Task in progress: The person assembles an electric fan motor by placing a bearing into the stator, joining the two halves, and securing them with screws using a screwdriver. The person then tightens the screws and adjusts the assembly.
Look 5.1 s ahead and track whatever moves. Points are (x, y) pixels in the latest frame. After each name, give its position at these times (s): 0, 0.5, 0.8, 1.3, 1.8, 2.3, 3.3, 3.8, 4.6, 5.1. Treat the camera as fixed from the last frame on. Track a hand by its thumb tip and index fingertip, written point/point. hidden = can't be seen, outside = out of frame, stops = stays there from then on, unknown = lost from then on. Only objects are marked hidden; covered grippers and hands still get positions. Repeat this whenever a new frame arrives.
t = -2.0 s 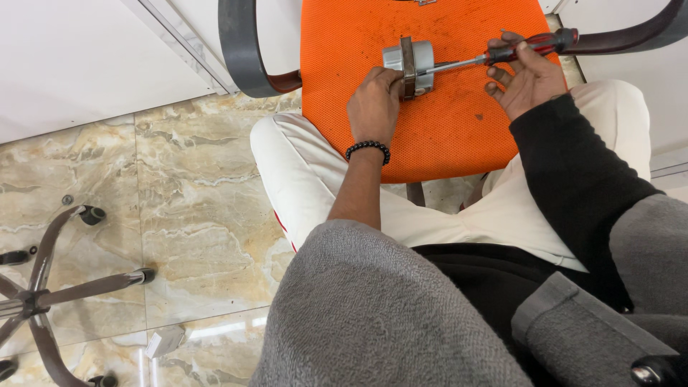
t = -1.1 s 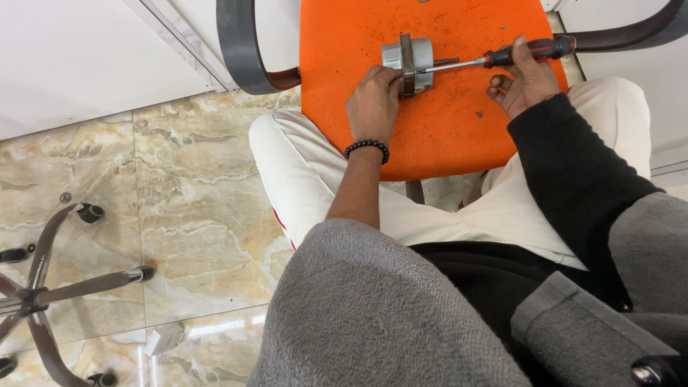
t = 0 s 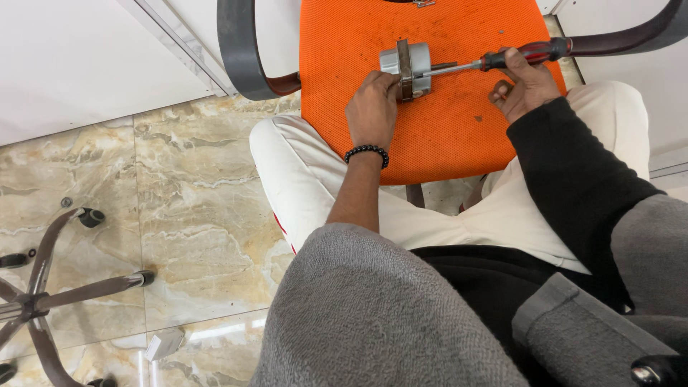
red and black screwdriver: (506, 58) (507, 52) (506, 56) (507, 40) (507, 60) (508, 56) (506, 62) (505, 51) (508, 58) (505, 53)
right hand: (510, 51)/(509, 57) (523, 47)/(506, 48) (510, 49)/(505, 59) (523, 41)/(511, 41) (514, 49)/(505, 58) (519, 50)/(506, 58) (514, 50)/(504, 65) (517, 45)/(500, 52) (510, 49)/(495, 57) (513, 45)/(497, 58)

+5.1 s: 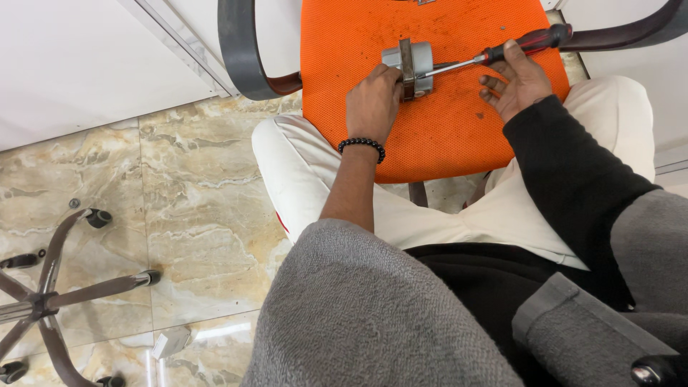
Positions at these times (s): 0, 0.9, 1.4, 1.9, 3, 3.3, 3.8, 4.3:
red and black screwdriver: (506, 51) (510, 60) (506, 63) (506, 50) (511, 52) (490, 63) (462, 66) (462, 66)
left hand: (398, 85)/(398, 80) (399, 84)/(398, 79) (400, 85)/(399, 79) (398, 80)/(398, 75) (374, 66)/(371, 64) (374, 70)/(366, 69) (382, 73)/(380, 74) (382, 69)/(379, 65)
right hand: (514, 43)/(498, 56) (514, 45)/(498, 65) (517, 44)/(488, 58) (519, 41)/(500, 51) (498, 54)/(509, 58) (480, 66)/(511, 43) (456, 57)/(455, 64) (458, 56)/(457, 52)

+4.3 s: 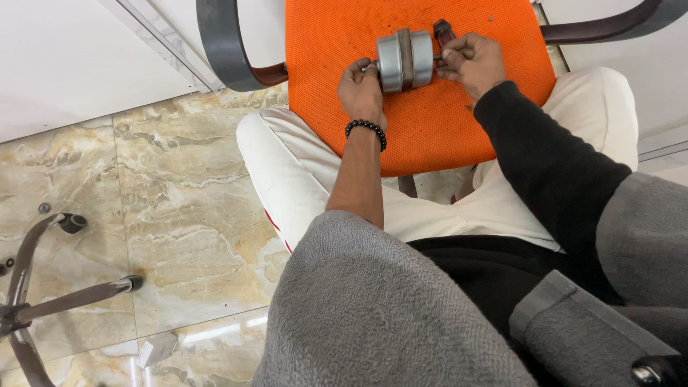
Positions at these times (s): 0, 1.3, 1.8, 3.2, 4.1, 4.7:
silver fan motor: (405, 60) (417, 62) (428, 61) (410, 62) (419, 61) (421, 64)
small metal screw: hidden hidden hidden (468, 38) (445, 35) (433, 34)
left hand: (372, 65)/(368, 62) (369, 65)/(375, 71) (381, 70)/(386, 74) (372, 86)/(366, 78) (416, 58)/(387, 50) (423, 61)/(410, 37)
right hand: (446, 53)/(445, 49) (469, 22)/(466, 19) (446, 23)/(447, 21) (470, 45)/(468, 44) (456, 40)/(457, 39) (440, 32)/(444, 29)

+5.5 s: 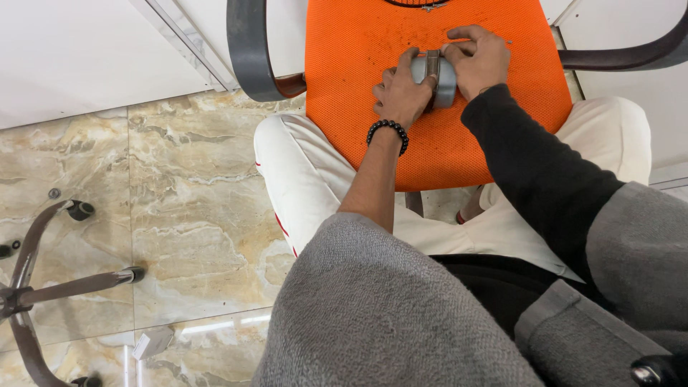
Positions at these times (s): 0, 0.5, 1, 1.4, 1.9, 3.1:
right hand: (447, 49)/(452, 34) (447, 53)/(449, 37) (452, 49)/(450, 35) (465, 17)/(459, 14) (450, 18)/(456, 26) (420, 40)/(418, 44)

